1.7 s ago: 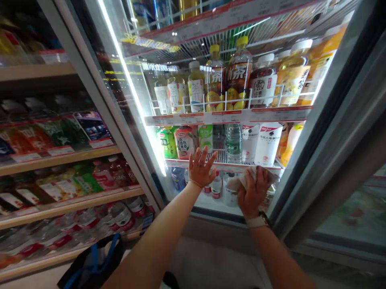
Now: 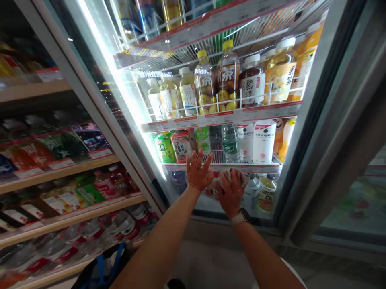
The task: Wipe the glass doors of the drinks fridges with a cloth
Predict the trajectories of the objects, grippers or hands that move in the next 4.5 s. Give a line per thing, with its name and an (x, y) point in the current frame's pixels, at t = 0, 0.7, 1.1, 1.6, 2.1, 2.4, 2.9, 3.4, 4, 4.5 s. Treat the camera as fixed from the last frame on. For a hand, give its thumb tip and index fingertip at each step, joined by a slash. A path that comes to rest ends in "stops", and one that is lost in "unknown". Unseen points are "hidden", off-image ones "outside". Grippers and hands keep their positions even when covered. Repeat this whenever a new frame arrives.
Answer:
grey-beige cleaning cloth: (229, 182) (279, 173) (244, 177) (225, 179) (274, 173) (249, 177) (226, 181) (287, 180) (221, 184) (256, 179)
left hand: (211, 169)/(211, 155) (211, 169)/(211, 155) (211, 169)/(211, 154) (210, 168)/(210, 155) (211, 180)/(212, 168) (212, 183)/(211, 172) stops
right hand: (221, 184)/(222, 174) (266, 178)/(291, 168) (232, 182)/(245, 171) (219, 185)/(215, 174) (263, 179)/(271, 166) (240, 184)/(241, 172) (225, 186)/(214, 179) (273, 185)/(285, 171) (217, 190)/(210, 181) (250, 185)/(248, 172)

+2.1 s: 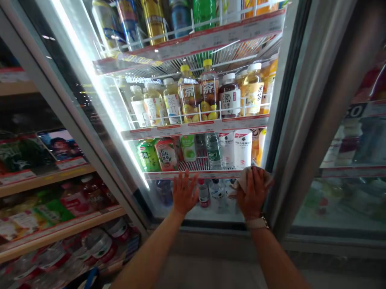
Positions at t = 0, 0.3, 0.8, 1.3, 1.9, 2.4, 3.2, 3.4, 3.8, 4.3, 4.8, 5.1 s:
grey-beige cleaning cloth: (251, 178) (230, 183) (209, 188) (262, 185) (205, 191) (236, 185) (212, 184) (199, 191) (229, 171) (221, 174) (200, 192) (244, 172)
left hand: (196, 187)/(196, 175) (197, 191)/(195, 180) (196, 191)/(194, 179) (196, 191)/(196, 179) (197, 191)/(195, 180) (195, 192)/(195, 180) (184, 187)/(182, 174) stops
right hand: (243, 185)/(248, 172) (223, 191)/(223, 179) (208, 194)/(197, 186) (251, 190)/(260, 176) (201, 198)/(194, 190) (232, 191)/(229, 179) (208, 192)/(204, 179) (198, 198)/(189, 188) (221, 176)/(227, 163) (209, 179)/(217, 167) (199, 196)/(188, 190) (231, 176)/(244, 163)

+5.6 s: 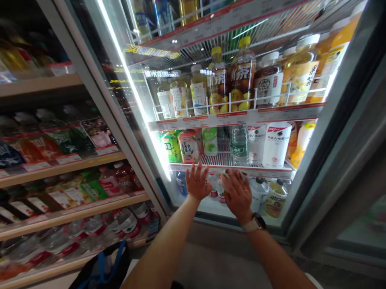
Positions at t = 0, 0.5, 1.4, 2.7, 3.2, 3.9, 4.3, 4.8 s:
grey-beige cleaning cloth: (234, 180) (231, 186) (220, 193) (227, 191) (305, 172) (225, 189) (278, 185) (248, 189)
right hand: (227, 188)/(222, 176) (231, 191)/(218, 185) (219, 201)/(206, 196) (231, 197)/(216, 191) (291, 175)/(313, 161) (229, 196)/(213, 189) (273, 191)/(271, 178) (241, 196)/(237, 187)

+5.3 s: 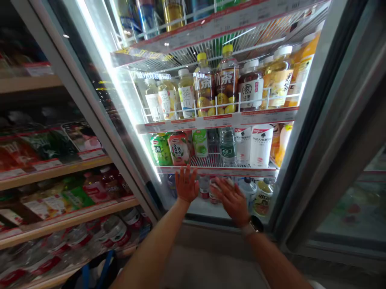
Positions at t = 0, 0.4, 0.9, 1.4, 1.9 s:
grey-beige cleaning cloth: (222, 189) (239, 166) (211, 198) (246, 165) (211, 203)
right hand: (221, 193)/(212, 188) (232, 172)/(234, 160) (210, 206)/(199, 203) (238, 173)/(236, 158) (210, 208)/(199, 205)

